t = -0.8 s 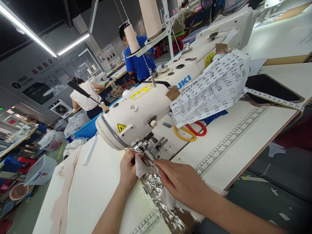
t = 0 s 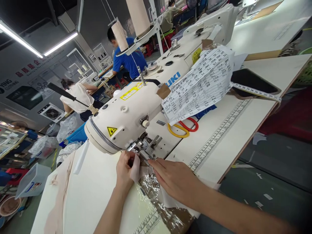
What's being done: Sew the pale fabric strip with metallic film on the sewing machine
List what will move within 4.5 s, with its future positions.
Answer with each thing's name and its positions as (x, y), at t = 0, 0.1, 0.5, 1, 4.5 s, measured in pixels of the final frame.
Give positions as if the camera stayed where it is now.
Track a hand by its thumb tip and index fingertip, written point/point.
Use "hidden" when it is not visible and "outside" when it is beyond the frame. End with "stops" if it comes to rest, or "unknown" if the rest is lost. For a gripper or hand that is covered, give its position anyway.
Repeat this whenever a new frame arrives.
pale pink fabric strip: (140, 168) (141, 168) (140, 169) (141, 170) (172, 188)
left hand: (137, 156)/(137, 159) (137, 156)/(137, 158) (136, 154)/(136, 159) (137, 156)/(137, 158) (139, 173)/(144, 159)

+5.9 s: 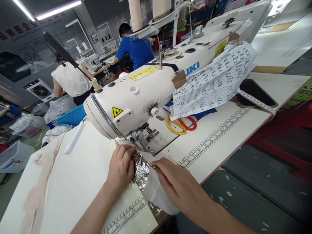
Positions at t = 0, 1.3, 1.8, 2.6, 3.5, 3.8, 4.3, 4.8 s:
pale pink fabric strip: (153, 181) (143, 180) (138, 170) (137, 171) (137, 170) (137, 171) (151, 185) (157, 184)
wooden-handled awl: (157, 170) (166, 195) (148, 156) (145, 155) (144, 156) (143, 156) (159, 173) (186, 202)
left hand: (128, 156)/(137, 150) (130, 145)/(133, 147) (131, 144)/(132, 147) (131, 143)/(132, 148) (129, 146)/(131, 146) (130, 146)/(131, 148) (127, 156)/(139, 150) (135, 162)/(140, 149)
right hand: (161, 170)/(151, 170) (169, 196)/(154, 196) (151, 159)/(146, 155) (151, 158)/(145, 153) (152, 161)/(146, 155) (153, 162)/(145, 155) unknown

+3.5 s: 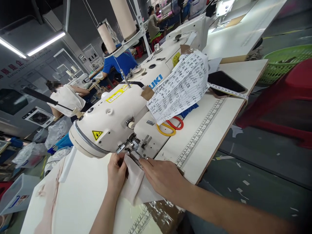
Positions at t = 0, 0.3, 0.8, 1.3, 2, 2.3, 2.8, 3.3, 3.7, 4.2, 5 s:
pale pink fabric strip: (136, 182) (136, 183) (152, 195) (156, 193) (157, 191) (156, 189) (152, 185) (146, 180) (149, 177) (150, 176) (150, 173)
wooden-handled awl: (140, 165) (140, 165) (156, 181) (183, 206) (173, 195) (171, 193) (164, 188) (155, 180) (156, 185) (169, 174) (170, 174)
left hand: (125, 158)/(127, 158) (126, 158)/(128, 159) (125, 169)/(135, 160) (133, 173)/(136, 160) (137, 175)/(137, 159) (139, 178)/(138, 161) (138, 178)/(138, 160) (130, 171)/(132, 156) (138, 174)/(138, 162) (141, 177)/(140, 163) (141, 180)/(141, 164)

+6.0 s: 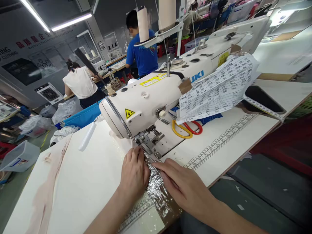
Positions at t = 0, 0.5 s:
wooden-handled awl: (159, 169) (149, 166)
right hand: (164, 171)/(152, 165) (156, 170)/(147, 165)

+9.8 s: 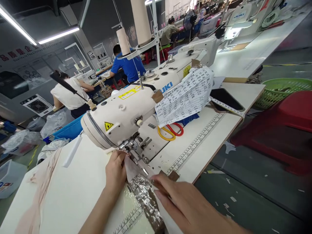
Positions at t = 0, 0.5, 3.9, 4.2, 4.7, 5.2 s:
pale pink fabric strip: (139, 170) (138, 167) (156, 181) (161, 193) (157, 195) (151, 193)
wooden-handled awl: (157, 185) (142, 165) (172, 195) (166, 186) (158, 180) (150, 173)
left hand: (126, 156)/(129, 157) (128, 156)/(129, 157) (127, 168)/(133, 156) (126, 165)/(134, 158) stops
right hand: (158, 190)/(148, 185) (148, 171)/(141, 165) (173, 195)/(167, 202) (169, 187)/(162, 193) (160, 181)/(154, 187) (154, 176)/(146, 178)

